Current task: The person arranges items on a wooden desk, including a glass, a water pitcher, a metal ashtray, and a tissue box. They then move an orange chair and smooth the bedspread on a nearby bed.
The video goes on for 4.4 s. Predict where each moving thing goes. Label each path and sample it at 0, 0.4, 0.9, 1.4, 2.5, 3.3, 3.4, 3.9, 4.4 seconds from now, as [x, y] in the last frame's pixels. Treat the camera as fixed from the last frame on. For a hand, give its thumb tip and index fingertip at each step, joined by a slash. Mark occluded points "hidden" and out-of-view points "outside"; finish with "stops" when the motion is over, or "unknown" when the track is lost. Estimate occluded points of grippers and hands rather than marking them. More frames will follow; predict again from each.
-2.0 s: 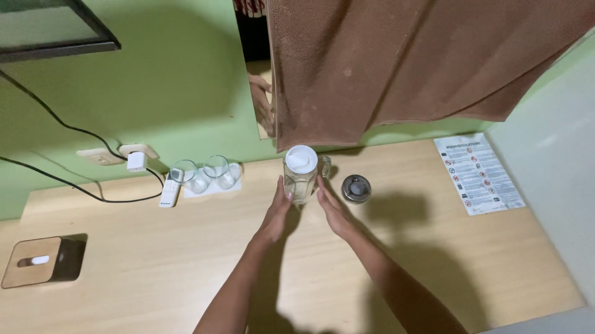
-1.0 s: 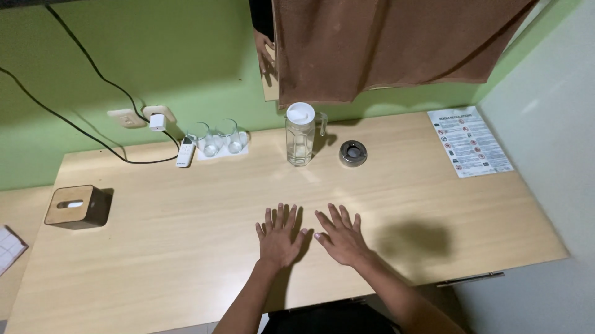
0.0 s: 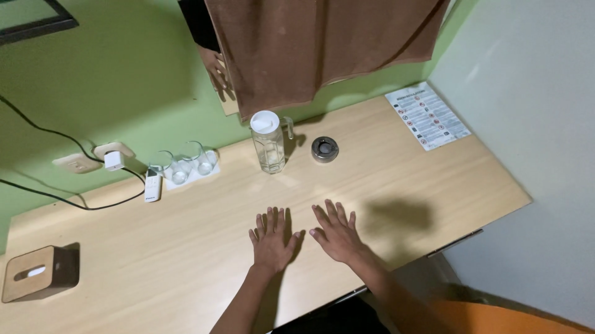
round metal ashtray: [324, 149] [324, 149] [324, 149] [324, 149] [318, 142] [326, 146] [328, 147] [340, 144] [345, 142]
left hand: [300, 232]/[281, 209] [311, 209]/[292, 187] [334, 183]/[315, 162] [336, 164]/[317, 148] [321, 143]/[306, 129] [328, 153]/[311, 138] [331, 156]/[313, 142] [341, 161]/[323, 140] [343, 160]/[329, 140]
right hand: [311, 231]/[316, 206] [322, 209]/[329, 185] [347, 180]/[351, 157] [347, 165]/[350, 144] [326, 145]/[333, 123] [333, 155]/[339, 133] [335, 158]/[340, 135] [344, 162]/[353, 131] [345, 164]/[349, 137]

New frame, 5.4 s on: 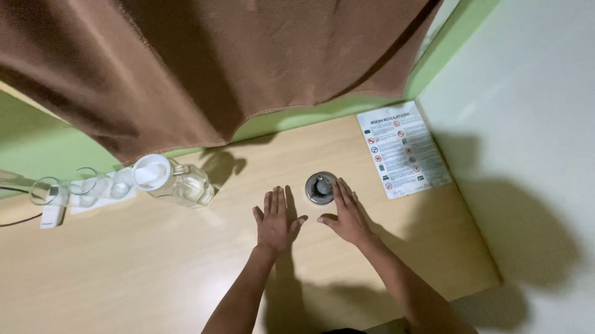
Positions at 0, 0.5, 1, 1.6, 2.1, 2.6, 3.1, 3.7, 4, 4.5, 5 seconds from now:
round metal ashtray: [322, 187] [322, 187] [315, 191] [307, 185] [297, 183] [298, 193] stops
left hand: [304, 219]/[280, 190] [302, 227]/[277, 193] [311, 213]/[291, 179] [302, 206]/[287, 178] [293, 202]/[277, 176] [291, 212]/[269, 188] [283, 249]/[258, 221] [240, 290]/[210, 266] [209, 312]/[176, 290] outside outside
right hand: [319, 219]/[335, 181] [327, 222]/[352, 184] [317, 210]/[335, 173] [309, 206]/[317, 171] [300, 202]/[307, 168] [301, 211]/[315, 173] [307, 243]/[318, 206] [263, 282]/[268, 238] [233, 297]/[236, 250] outside/[157, 299] outside

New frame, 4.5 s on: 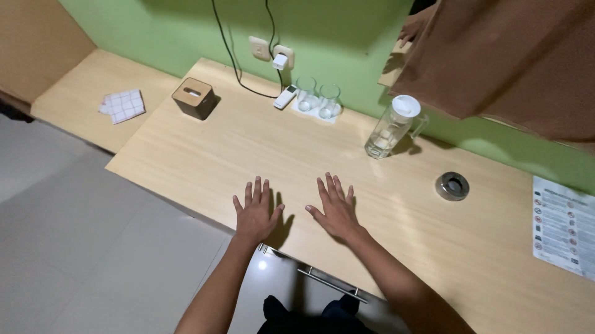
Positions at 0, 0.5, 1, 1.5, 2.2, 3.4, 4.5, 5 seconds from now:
tissue box with wooden lid: [194, 97] [194, 97] [194, 97] [194, 97] [194, 97] [211, 66] [227, 76] [211, 123]
left hand: [282, 205]/[265, 180] [236, 202]/[217, 181] [200, 197]/[181, 179] [186, 177]/[166, 160] [179, 128]/[165, 113] [185, 72]/[191, 62] [201, 76]/[198, 66] [190, 113]/[186, 88]
right hand: [307, 207]/[320, 178] [248, 201]/[260, 170] [212, 193]/[225, 163] [199, 174]/[212, 145] [187, 131]/[207, 111] [213, 66]/[229, 69] [212, 68]/[231, 65] [196, 107]/[212, 89]

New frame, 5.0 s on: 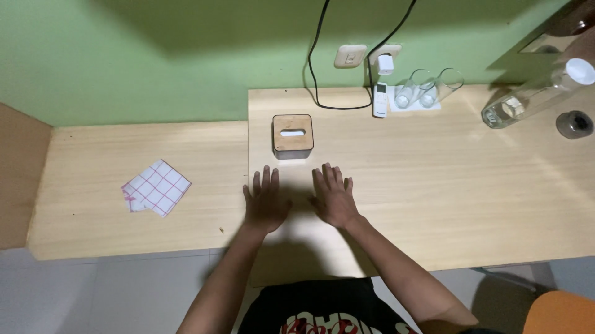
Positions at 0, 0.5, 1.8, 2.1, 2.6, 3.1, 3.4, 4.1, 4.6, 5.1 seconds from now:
left hand: [292, 203]/[274, 171] [310, 255]/[297, 220] outside outside outside outside outside outside outside outside
right hand: [308, 198]/[318, 168] [318, 251]/[334, 220] outside outside outside outside outside outside unknown

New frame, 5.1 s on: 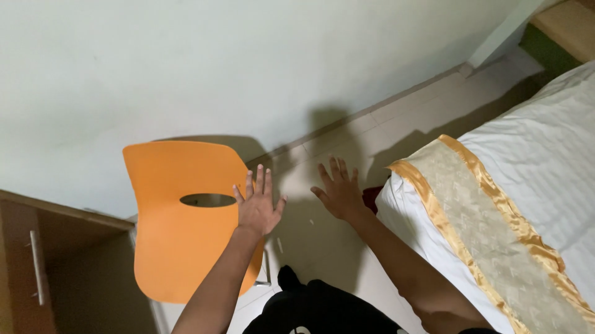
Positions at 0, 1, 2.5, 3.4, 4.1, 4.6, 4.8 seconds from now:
orange plastic chair: [202, 213] [202, 213] [193, 210] [202, 212] [225, 206] [246, 229] [239, 227]
left hand: [283, 197]/[266, 171] [286, 155]/[258, 142] [243, 146]/[214, 155] [245, 153]/[234, 151] [266, 151]/[252, 150] [296, 184]/[279, 184] [291, 182]/[274, 185]
right hand: [313, 189]/[321, 164] [305, 137]/[295, 115] [213, 131]/[198, 145] [213, 128]/[209, 140] [214, 131]/[213, 139] [243, 156]/[246, 163] [238, 159]/[241, 165]

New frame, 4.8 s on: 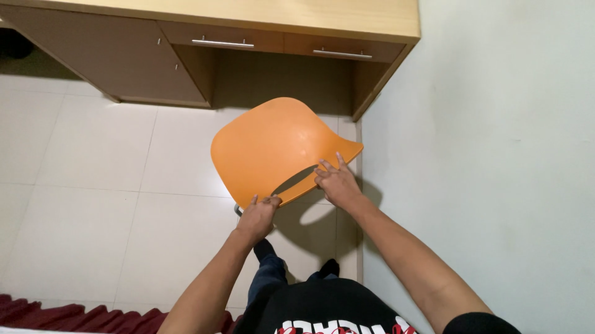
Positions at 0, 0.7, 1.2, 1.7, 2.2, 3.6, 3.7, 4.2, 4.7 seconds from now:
orange plastic chair: [283, 162] [291, 130] [289, 127] [291, 118] [289, 111] [287, 97] [290, 97] [275, 134] [275, 134]
left hand: [267, 221]/[276, 202] [276, 192]/[275, 165] [295, 175]/[270, 150] [294, 168]/[276, 140] [286, 161]/[267, 130] [273, 135]/[254, 101] [270, 130]/[251, 98] [258, 139]/[238, 111] [210, 176]/[180, 153]
right hand: [329, 185]/[322, 185] [316, 173]/[316, 153] [312, 174]/[312, 142] [307, 167]/[313, 133] [307, 160]/[315, 128] [296, 137]/[313, 107] [294, 131]/[311, 101] [277, 130]/[288, 101] [222, 163]/[224, 128]

